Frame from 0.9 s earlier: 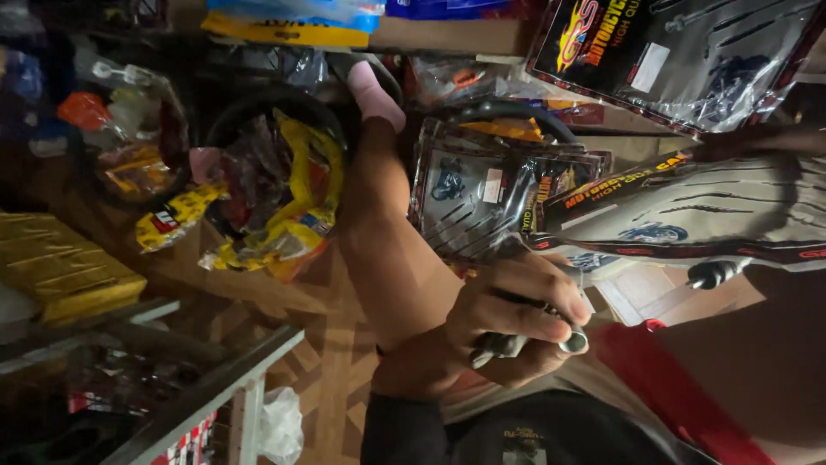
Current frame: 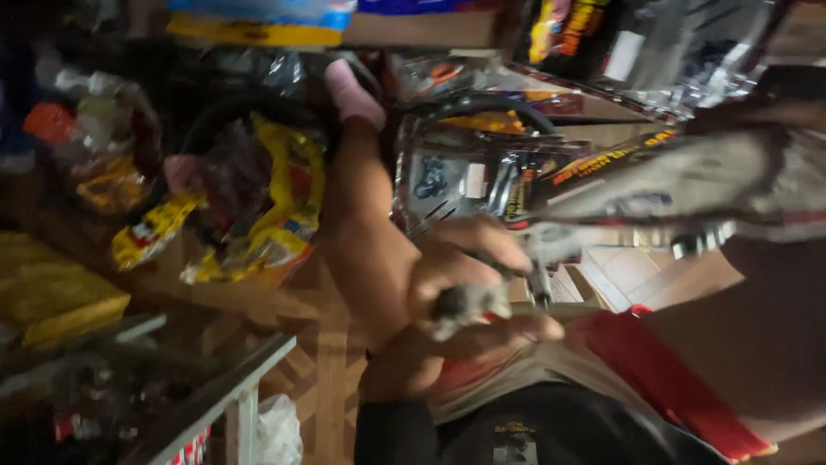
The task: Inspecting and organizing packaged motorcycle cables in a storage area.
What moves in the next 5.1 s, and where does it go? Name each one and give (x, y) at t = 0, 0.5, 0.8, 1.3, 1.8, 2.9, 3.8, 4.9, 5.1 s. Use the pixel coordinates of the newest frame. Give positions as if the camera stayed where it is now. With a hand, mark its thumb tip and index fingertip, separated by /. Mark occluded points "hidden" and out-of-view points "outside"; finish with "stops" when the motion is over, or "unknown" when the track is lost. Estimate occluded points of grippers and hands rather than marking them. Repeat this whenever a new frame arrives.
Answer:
black and grey motorcycle cable package: (580, 153) (561, 134) (516, 116) (610, 157) (652, 233) (576, 173) (593, 178) (631, 191) (623, 186)
left hand: (556, 334)/(497, 286) (419, 121)/(405, 104) (480, 149)/(463, 121) (621, 256)/(616, 193) (595, 183)/(603, 137) (536, 218)/(526, 200) (465, 199)/(452, 161) (562, 210)/(581, 158) (551, 209)/(585, 181)

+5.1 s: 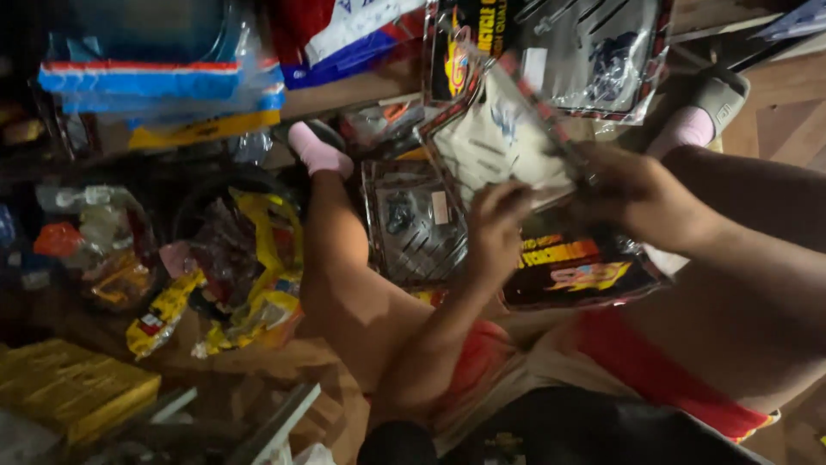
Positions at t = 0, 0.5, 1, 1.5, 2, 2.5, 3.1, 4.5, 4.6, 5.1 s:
black and grey motorcycle cable package: (536, 191) (522, 177) (476, 223) (455, 249) (396, 266) stops
black and grey motorcycle cable package: (552, 52) (552, 52) (552, 52) (552, 52) (552, 52) (564, 26) (624, 52) (461, 261) (431, 269) (401, 287)
left hand: (508, 214)/(528, 183) (405, 216)/(410, 195) (392, 268)/(373, 251) (424, 260)/(415, 256) (467, 261)/(472, 226) (467, 256)/(467, 215) (439, 193)/(444, 177) (417, 181)/(412, 163) (421, 190)/(420, 168) (405, 195)/(391, 173)
right hand: (576, 212)/(558, 154) (602, 185)/(582, 157) (500, 190)/(472, 156) (479, 209)/(452, 199) (518, 130)/(498, 84) (573, 94)/(562, 65) (643, 112)/(639, 83) (527, 242)/(495, 200) (524, 239)/(497, 199) (518, 230)/(490, 190)

